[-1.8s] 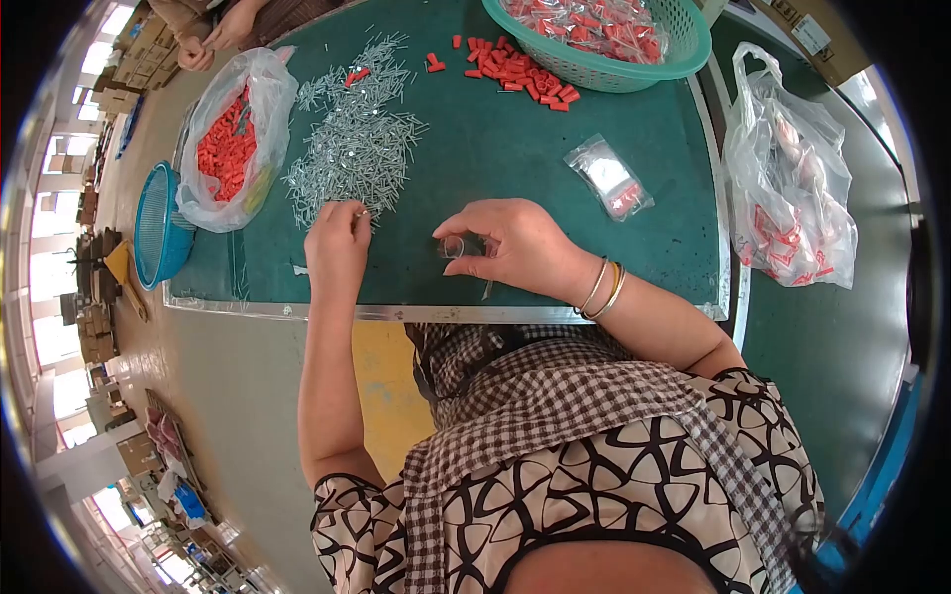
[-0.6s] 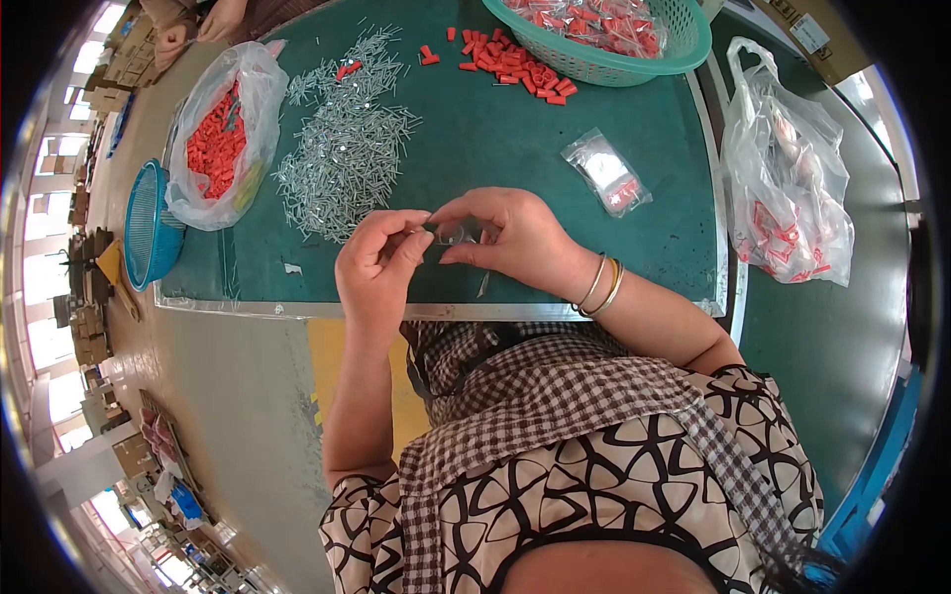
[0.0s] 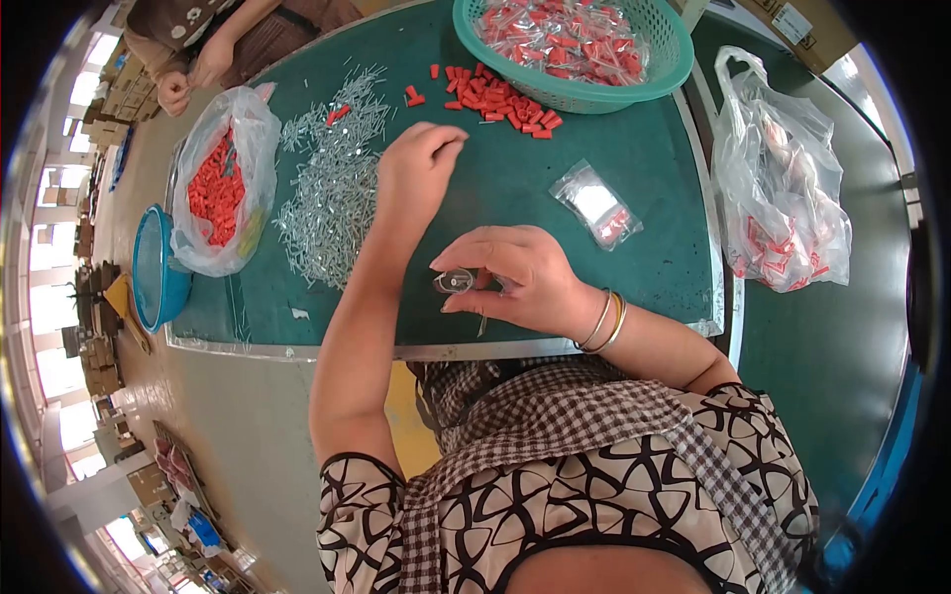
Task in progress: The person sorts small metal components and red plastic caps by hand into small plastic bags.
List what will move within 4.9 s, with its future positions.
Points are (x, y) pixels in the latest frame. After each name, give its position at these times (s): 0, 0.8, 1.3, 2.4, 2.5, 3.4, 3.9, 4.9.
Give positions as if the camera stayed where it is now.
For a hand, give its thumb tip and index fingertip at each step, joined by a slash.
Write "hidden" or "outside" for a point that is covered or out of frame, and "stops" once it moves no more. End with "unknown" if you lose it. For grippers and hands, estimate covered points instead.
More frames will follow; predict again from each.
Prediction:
small clear plastic bag: (458, 281) (464, 243) (453, 266) (451, 282) (449, 285) (415, 262) (429, 269) (445, 281)
red plastic cap: hidden (420, 196) (453, 268) hidden hidden hidden hidden hidden
left hand: (456, 145)/(457, 136) (414, 205)/(412, 185) (411, 164)/(413, 151) (437, 302)/(440, 281) (435, 304)/(440, 285) (401, 263)/(396, 264) (428, 278)/(412, 276) (433, 276)/(429, 272)
right hand: (455, 306)/(440, 267) (455, 273)/(451, 223) (453, 297)/(438, 245) (448, 309)/(432, 263) (448, 314)/(429, 268) (448, 287)/(437, 235) (446, 295)/(434, 270) (455, 279)/(455, 270)

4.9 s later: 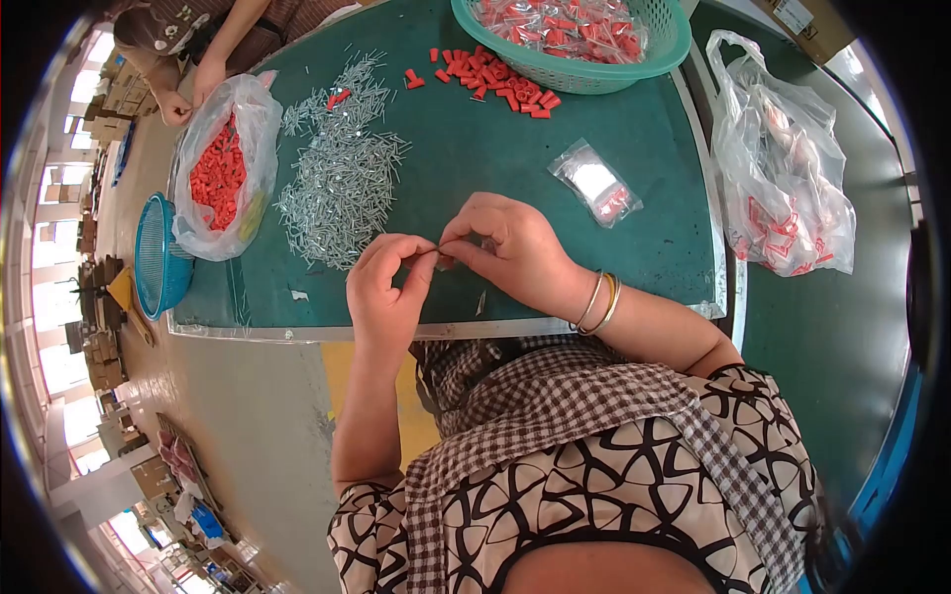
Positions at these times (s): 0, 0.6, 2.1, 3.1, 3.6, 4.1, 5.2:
small clear plastic bag: (441, 255) (433, 204) hidden hidden hidden hidden hidden
small clear plastic bag: hidden hidden (448, 207) (452, 234) (440, 243) (443, 246) (443, 233)
left hand: (430, 251)/(425, 246) (410, 193)/(408, 190) (451, 233)/(445, 225) (440, 236)/(439, 230) (424, 237)/(426, 233) (427, 232)/(416, 230) (437, 243)/(436, 237)
right hand: (451, 253)/(451, 243) (467, 195)/(461, 205) (456, 219)/(457, 215) (452, 232)/(478, 235) (448, 239)/(457, 245) (450, 248)/(471, 241) (459, 246)/(462, 238)

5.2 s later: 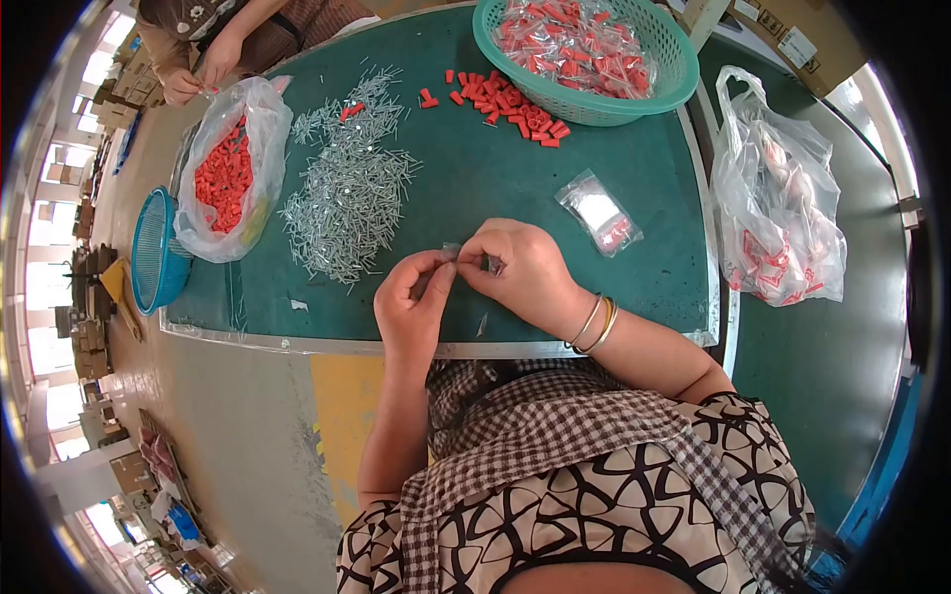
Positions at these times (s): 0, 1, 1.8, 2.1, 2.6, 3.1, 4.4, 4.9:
small clear plastic bag: (452, 254) (457, 289) (456, 301) (462, 291) (453, 299) (448, 291) (433, 285) (433, 287)
left hand: (445, 263)/(445, 258) (430, 284)/(430, 280) (433, 297)/(440, 287) (443, 294)/(445, 283) (438, 293)/(443, 282) (417, 300)/(430, 290) (426, 304)/(419, 268) (424, 291)/(423, 281)
right hand: (467, 268)/(470, 260) (461, 317)/(433, 269) (454, 330)/(441, 281) (452, 319)/(440, 277) (452, 314)/(432, 282) (451, 316)/(438, 278) (456, 295)/(465, 284) (451, 303)/(457, 292)

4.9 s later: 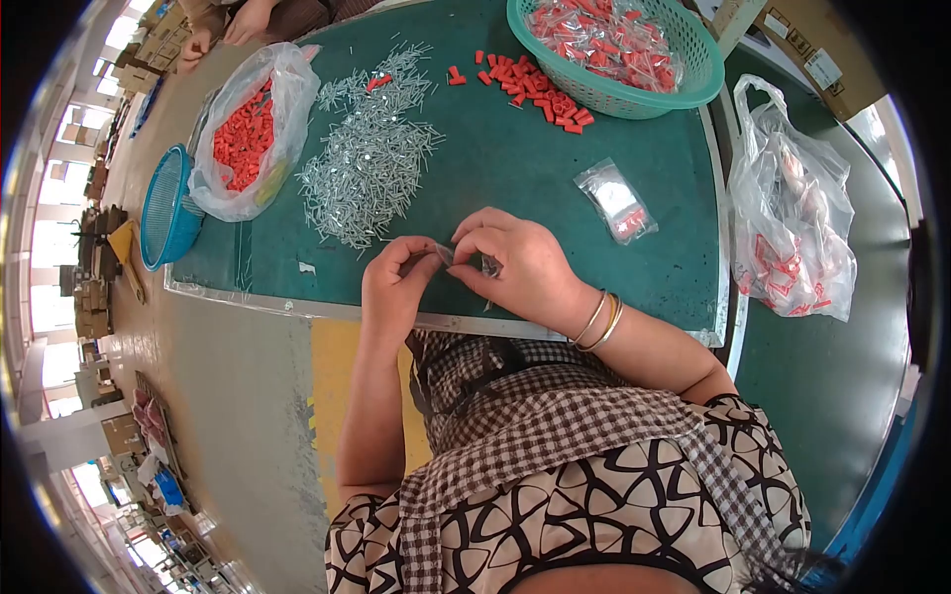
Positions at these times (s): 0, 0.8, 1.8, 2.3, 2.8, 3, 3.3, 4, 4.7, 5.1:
small clear plastic bag: (446, 255) (441, 244) (462, 293) (465, 290) (460, 278) (461, 285) (463, 287) (469, 273) (459, 270) (457, 278)
left hand: (435, 260)/(436, 250) (438, 248)/(440, 249) (444, 298)/(448, 288) (448, 281)/(447, 276) (435, 294)/(446, 273) (454, 299)/(461, 283) (450, 298)/(459, 289) (454, 292)/(458, 274) (363, 254)/(363, 249) (385, 244)/(385, 240)
right hand: (462, 271)/(470, 260) (470, 272)/(464, 264) (461, 323)/(441, 278) (452, 312)/(440, 271) (453, 303)/(443, 266) (451, 320)/(442, 278) (457, 324)/(445, 278) (456, 296)/(451, 264) (455, 292)/(446, 263) (452, 300)/(444, 271)

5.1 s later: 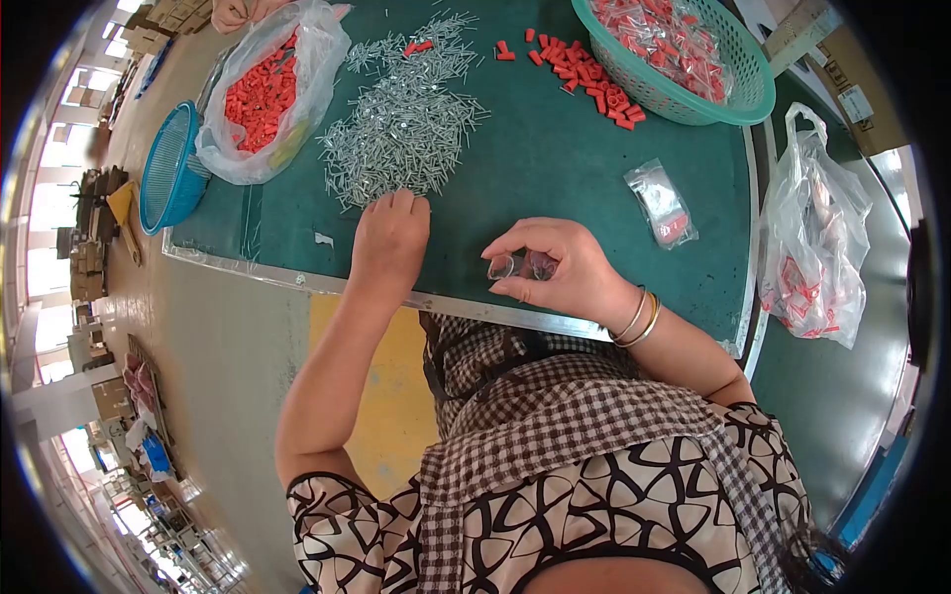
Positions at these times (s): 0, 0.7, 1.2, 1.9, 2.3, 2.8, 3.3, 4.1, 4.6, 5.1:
small clear plastic bag: (504, 267) (506, 261) (512, 247) (519, 315) (518, 305) (515, 315) (517, 300) (535, 258) (543, 249) (583, 207)
pinch of small metal screws: hidden hidden (419, 163) (487, 218) (451, 268) (493, 312) (500, 292) (521, 253) hidden hidden
left hand: (417, 220)/(417, 216) (435, 201)/(439, 197) (433, 160)/(431, 155) (481, 219)/(482, 208) (447, 271)/(449, 263) (490, 320)/(494, 311) (501, 298)/(506, 291) (506, 258)/(510, 243) (508, 260)/(526, 251) (559, 144)/(568, 132)
right hand: (498, 291)/(492, 259) (501, 284)/(495, 252) (505, 270)/(499, 240) (507, 245)/(504, 219) (520, 321)/(525, 266) (511, 328)/(518, 292) (516, 304)/(510, 270) (517, 281)/(503, 232) (526, 276)/(515, 227) (561, 232)/(555, 189)

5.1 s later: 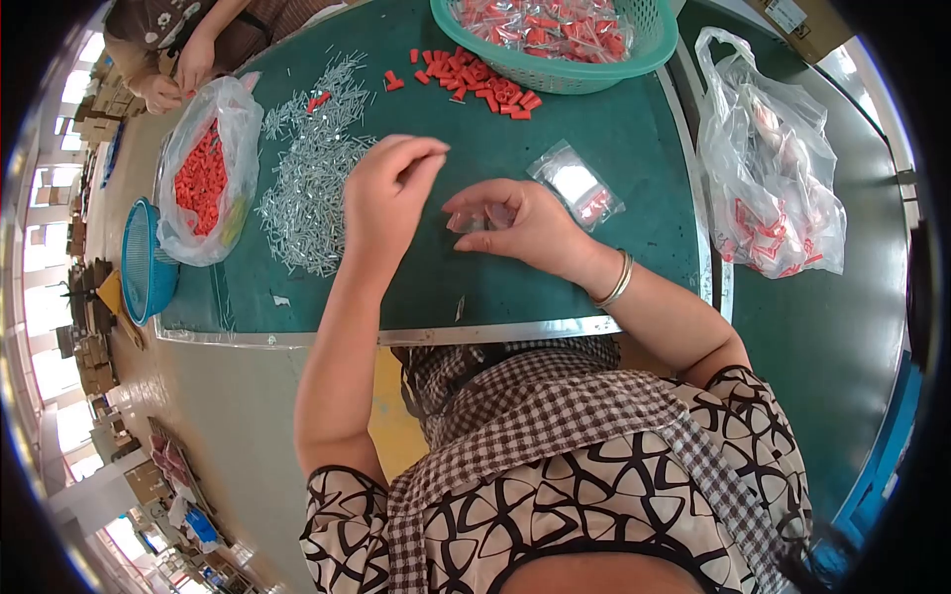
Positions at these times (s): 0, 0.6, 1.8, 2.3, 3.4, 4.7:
small clear plastic bag: (470, 221) (476, 214) (473, 222) (471, 227) (435, 240) (445, 246)
red plastic cap: hidden (499, 85) (469, 225) hidden hidden hidden
red plastic cap: hidden hidden hidden (431, 161) (435, 236) (450, 246)
left hand: (436, 166)/(440, 151) (494, 95)/(493, 83) (480, 163)/(482, 153) (434, 168)/(436, 154) (428, 244)/(424, 243) (428, 248)/(422, 244)
right hand: (459, 250)/(446, 210) (466, 245)/(453, 208) (466, 254)/(452, 215) (467, 255)/(451, 216) (462, 255)/(447, 205) (460, 240)/(459, 238)

